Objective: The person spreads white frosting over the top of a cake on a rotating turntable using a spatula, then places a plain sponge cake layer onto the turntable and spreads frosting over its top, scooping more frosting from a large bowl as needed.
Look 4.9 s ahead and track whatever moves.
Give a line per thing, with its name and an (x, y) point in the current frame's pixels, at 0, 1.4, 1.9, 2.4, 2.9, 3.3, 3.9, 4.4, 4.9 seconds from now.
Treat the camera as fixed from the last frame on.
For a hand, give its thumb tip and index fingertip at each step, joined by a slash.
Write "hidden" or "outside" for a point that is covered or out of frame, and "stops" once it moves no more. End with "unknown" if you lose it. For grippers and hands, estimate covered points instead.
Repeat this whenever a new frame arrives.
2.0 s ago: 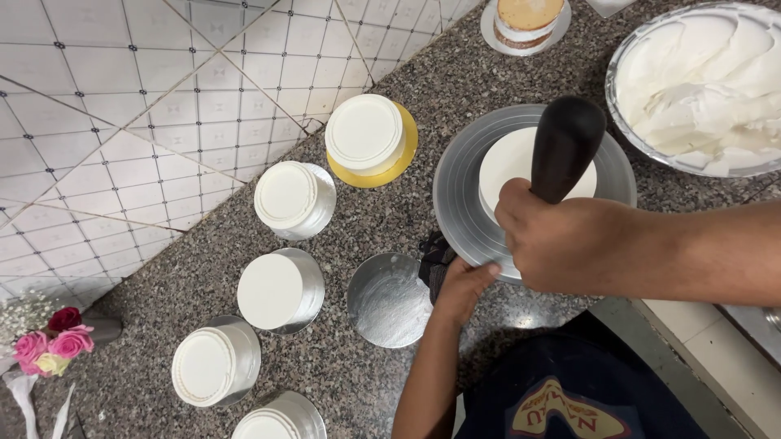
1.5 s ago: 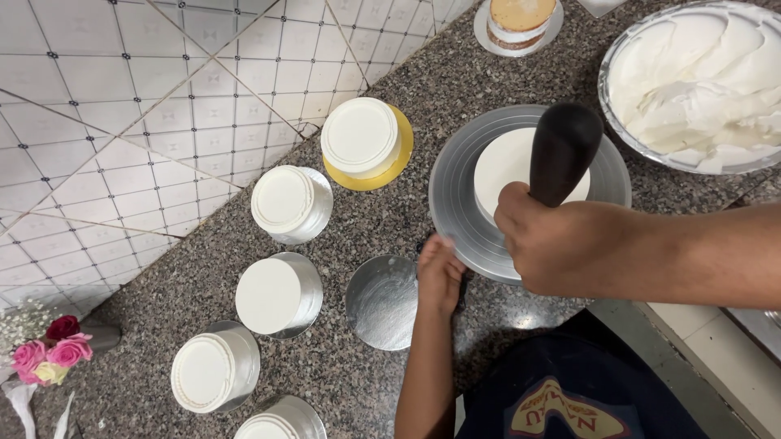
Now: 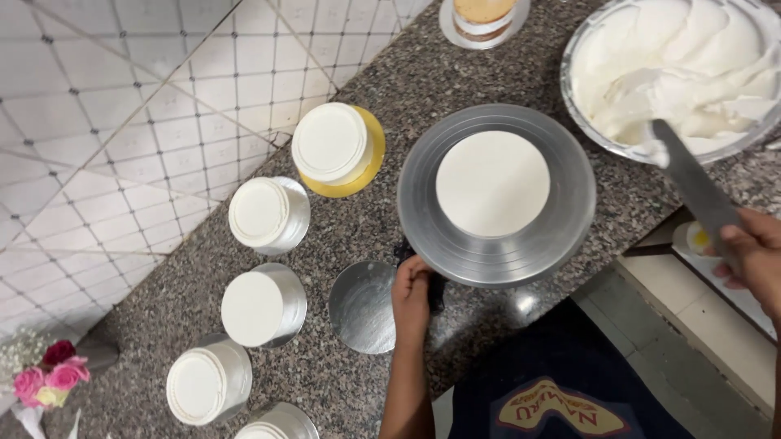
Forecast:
long metal spatula with black handle: hidden (467, 338) (670, 246) (594, 190) (479, 158) (505, 153) (661, 288) (582, 308) (580, 299)
round metal cake turntable: (497, 195) (496, 202) (502, 201) (498, 200) (493, 204) (501, 201) (501, 196) (511, 189) (518, 181)
smooth white frosted cake: (492, 184) (481, 195) (490, 195) (494, 185) (489, 154) (503, 195) (485, 191) (494, 190) (504, 184)
black cloth: (432, 287) (406, 328) (430, 295) stops
left hand: (426, 275)/(431, 254) (398, 312)/(373, 296) (442, 268)/(445, 261) (432, 259)/(447, 256) (461, 279)/(462, 263) (434, 254)/(440, 252) (428, 134)/(436, 144) (552, 321)/(555, 318) (628, 296)/(632, 290)

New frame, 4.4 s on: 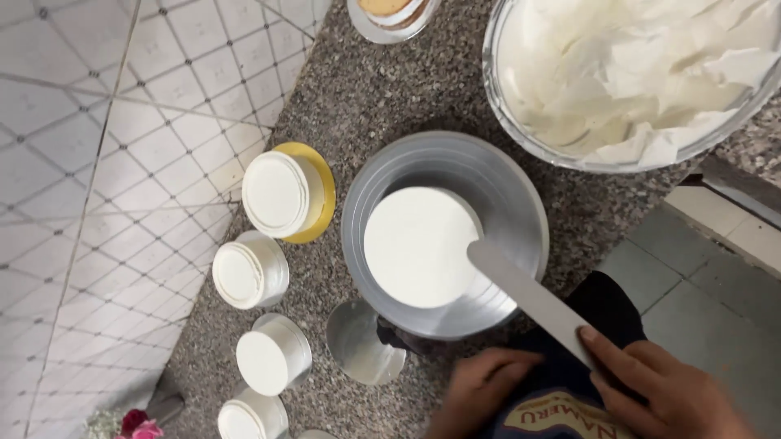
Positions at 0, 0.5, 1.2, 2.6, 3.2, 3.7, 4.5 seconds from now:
long metal spatula with black handle: (567, 327) (562, 321) (556, 317) (558, 316) (558, 316) (563, 318) (567, 303)
round metal cake turntable: (445, 234) (447, 230) (443, 234) (468, 227) (469, 223) (470, 221) (445, 226)
smooth white frosted cake: (422, 246) (425, 247) (422, 252) (456, 245) (461, 240) (461, 236) (427, 237)
left hand: (519, 371)/(528, 359) (588, 358)/(603, 333) (577, 349)/(592, 326) (577, 351)/(590, 328) (571, 349)/(584, 325) (458, 341)/(473, 325) (488, 376)/(494, 371)
right hand: (607, 388)/(592, 331) (604, 378)/(597, 356) (595, 376)/(586, 351) (602, 372)/(588, 330) (601, 368)/(597, 344) (604, 381)/(583, 338) (607, 358)/(597, 319)

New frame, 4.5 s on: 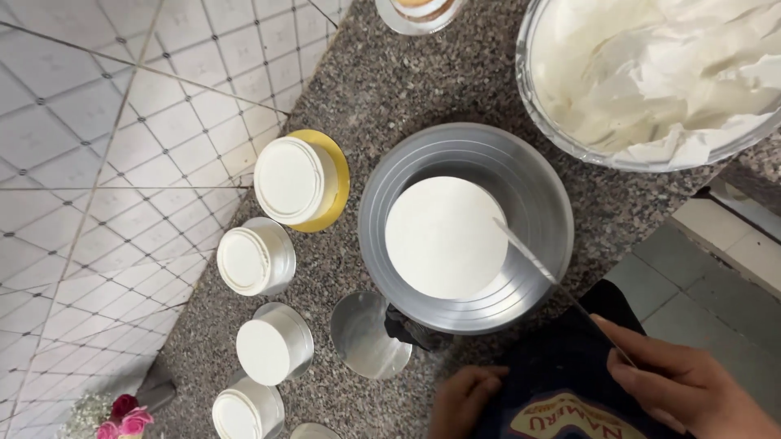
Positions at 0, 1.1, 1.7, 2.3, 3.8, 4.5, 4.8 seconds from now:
long metal spatula with black handle: (583, 312) (573, 330) (576, 330) (579, 323) hidden (743, 176) (742, 285)
round metal cake turntable: (465, 228) (482, 232) (494, 230) (500, 223) (492, 231) (506, 239) (506, 239)
smooth white frosted cake: (447, 238) (462, 246) (476, 244) (485, 238) (477, 240) (492, 242) (492, 242)
black cloth: (410, 329) (410, 329) (410, 329) (410, 329) (410, 329) (410, 329) (463, 359)
left hand: (500, 382)/(505, 377) (608, 369)/(632, 343) (611, 372)/(634, 347) (610, 369)/(629, 343) (479, 357)/(487, 336) (466, 321)/(424, 291) (483, 320)/(448, 300)
right hand: (624, 371)/(613, 330) (608, 401)/(598, 340) (617, 400)/(602, 340) (620, 392)/(602, 333) (707, 302)/(695, 311) (714, 230)/(755, 195) (721, 333)/(750, 301)

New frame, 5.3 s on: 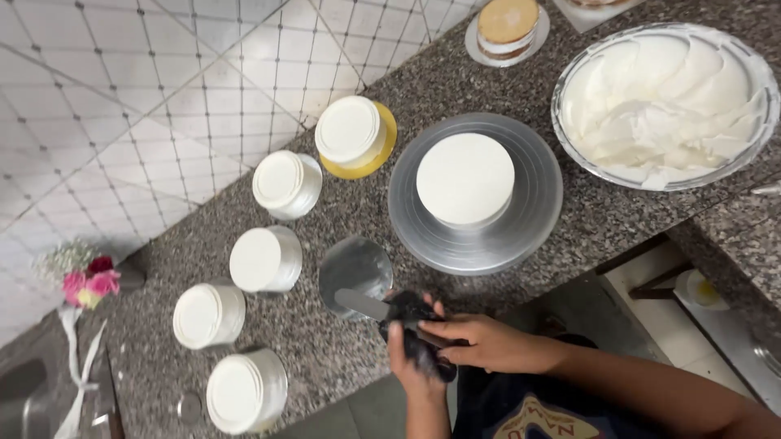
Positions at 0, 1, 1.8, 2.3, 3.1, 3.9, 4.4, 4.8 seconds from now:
long metal spatula with black handle: (409, 320) (680, 322) (651, 313) (642, 327) hidden (621, 270) (584, 254) (558, 253)
round metal cake turntable: (475, 194) (475, 194) (475, 194) (475, 194) (475, 194) (491, 184) (487, 179) (483, 178)
smooth white frosted cake: (465, 182) (465, 182) (465, 182) (465, 182) hidden (483, 171) (479, 167) (475, 165)
round silver cake board: (355, 277) (355, 277) (366, 277) (375, 265) stops
black cloth: (417, 332) hidden (441, 277) (441, 277) (430, 279) (454, 269) stops
left hand: (397, 325)/(394, 297) (457, 253)/(429, 245) (367, 275)/(339, 272) (382, 262)/(362, 254) (447, 270)/(436, 260) (425, 233)/(420, 225) (429, 236)/(424, 226) (430, 237)/(423, 225)
right hand: (446, 355)/(425, 323) (710, 379)/(711, 336) (687, 351)/(682, 321) (658, 351)/(654, 331) unknown

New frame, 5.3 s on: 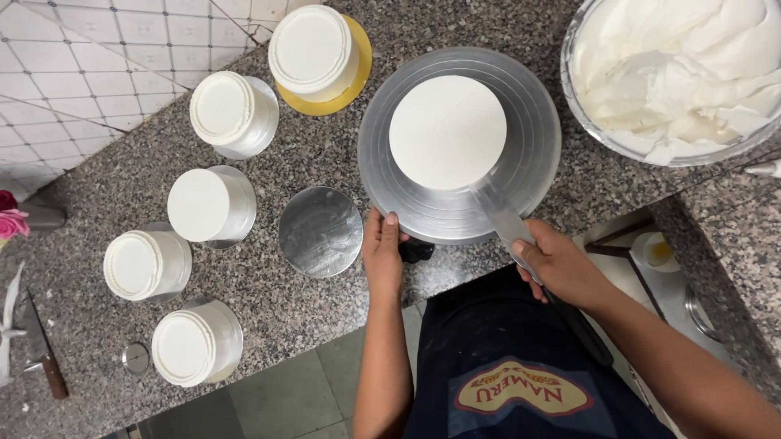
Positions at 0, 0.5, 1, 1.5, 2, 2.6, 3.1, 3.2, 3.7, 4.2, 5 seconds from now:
long metal spatula with black handle: (516, 238) (528, 241) (520, 229) (516, 224) (510, 224) (508, 229) (496, 246) (482, 252) (451, 284) (445, 280) (436, 284)
smooth white frosted cake: (448, 133) (440, 140) (435, 143) (432, 140) (438, 140) (436, 147) (414, 172) (391, 186) (338, 237) (336, 237) (318, 249)
round silver cake board: (321, 232) (321, 232) (327, 237) (355, 236) (390, 248) (395, 248) (309, 298) (302, 296) (308, 287) (322, 291) (349, 293)
left hand: (392, 213)/(382, 194) (339, 231)/(333, 221) (338, 244)/(278, 234) (356, 242)/(292, 238) (380, 254)/(327, 255) (362, 261)/(357, 262) (310, 339)/(301, 313) (307, 346)/(297, 312) (332, 312)/(332, 273) (340, 307)/(334, 266) (339, 299)/(338, 260)
right hand: (516, 243)/(509, 237) (531, 243)/(521, 252) (524, 233)/(519, 249) (525, 232)/(525, 251) (521, 237)/(520, 255) (520, 240)/(522, 260) (510, 259)/(510, 276) (499, 266)/(498, 283) (467, 290)/(471, 305) (460, 288)/(466, 303) (450, 292)/(462, 307)

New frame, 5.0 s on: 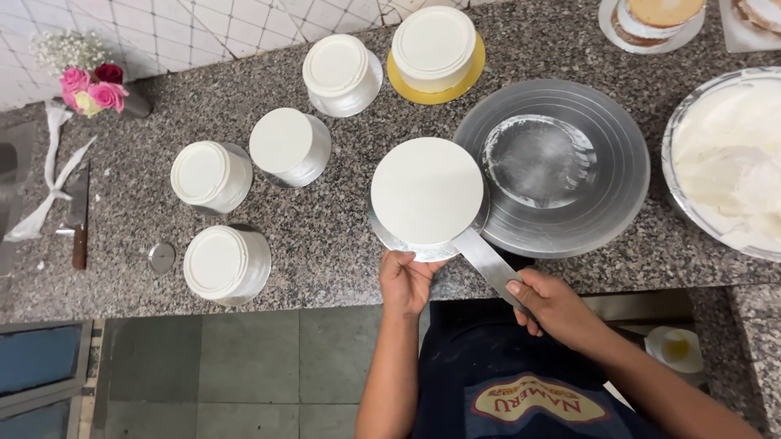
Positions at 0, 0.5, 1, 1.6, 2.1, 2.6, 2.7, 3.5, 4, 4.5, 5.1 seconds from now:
long metal spatula with black handle: (498, 273) (501, 278) (498, 284) (472, 262) (533, 279) (534, 288) (532, 286) (705, 222) (689, 269) (672, 269) (649, 264)
round metal cake turntable: (550, 168) (550, 168) (550, 168) (550, 168) (550, 168) (550, 168) (550, 168) (568, 165) (564, 172) (574, 173) (575, 177)
smooth white frosted cake: (427, 193) (424, 193) (414, 196) (384, 196) (340, 221) (315, 222) stops
round silver cake board: (421, 249) (421, 251) (411, 251) (399, 233) (352, 257) (326, 257) stops
left hand: (409, 251)/(416, 219) (410, 251)/(418, 222) (399, 251)/(406, 222) (382, 241)/(384, 214) (352, 263)/(344, 241) (337, 273)/(322, 253) (333, 276)/(318, 256) (460, 140)/(474, 147) (493, 261)/(498, 264) (505, 235)/(500, 227) (529, 287)/(527, 268)
right hand: (511, 283)/(513, 303) (503, 302)/(502, 274) (503, 310)/(483, 257) (475, 273)/(460, 239) (558, 320)/(542, 275) (565, 336)/(549, 284) (566, 341)/(552, 286) (713, 276)/(714, 291) (704, 293)/(717, 285) (690, 295)/(701, 279) (662, 290)/(669, 281)

